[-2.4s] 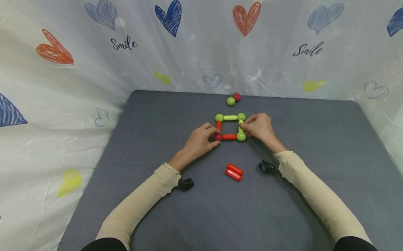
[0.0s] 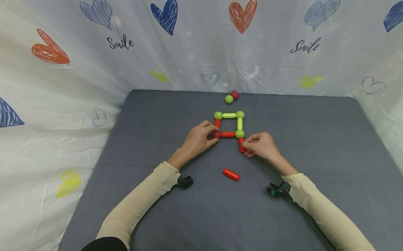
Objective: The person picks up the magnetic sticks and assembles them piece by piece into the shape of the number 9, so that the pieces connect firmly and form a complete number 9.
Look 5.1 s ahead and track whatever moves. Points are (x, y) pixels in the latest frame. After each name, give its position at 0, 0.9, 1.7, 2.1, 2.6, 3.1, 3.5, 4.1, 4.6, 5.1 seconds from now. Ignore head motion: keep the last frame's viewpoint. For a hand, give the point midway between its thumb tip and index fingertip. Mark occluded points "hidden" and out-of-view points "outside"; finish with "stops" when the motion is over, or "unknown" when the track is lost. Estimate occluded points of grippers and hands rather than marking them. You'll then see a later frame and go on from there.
lime green magnetic ball: (229, 99) (229, 99) (231, 99) (228, 99) (210, 103) (217, 139) (232, 156) (240, 153) stops
left hand: (217, 136) (219, 121) (231, 100) (227, 99) (209, 102) (216, 139) (232, 157) (238, 153) stops

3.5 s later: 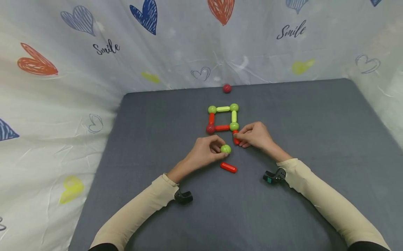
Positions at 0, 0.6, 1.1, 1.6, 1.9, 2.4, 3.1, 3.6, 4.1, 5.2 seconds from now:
red magnetic stick: (229, 167) (229, 167) (229, 167) (229, 167) (229, 167) (228, 167) (220, 147) (222, 147) (222, 148) (225, 145)
lime green magnetic ball: (225, 149) (233, 146) (235, 146) (235, 146) (236, 146) (235, 147) (235, 147) (235, 147) (235, 146) (240, 146)
left hand: (225, 151) (232, 146) (233, 146) (233, 147) (229, 147) (228, 169) (219, 148) (222, 149) (222, 149) (228, 88)
right hand: (234, 137) (233, 133) (232, 134) (237, 144) (233, 147) (233, 148) (233, 148) (233, 148) (232, 148) (237, 149)

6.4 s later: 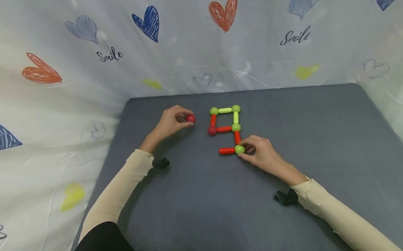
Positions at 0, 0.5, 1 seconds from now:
red magnetic ball: (191, 119) (206, 151) (211, 151)
left hand: (192, 120) (207, 152) (212, 151)

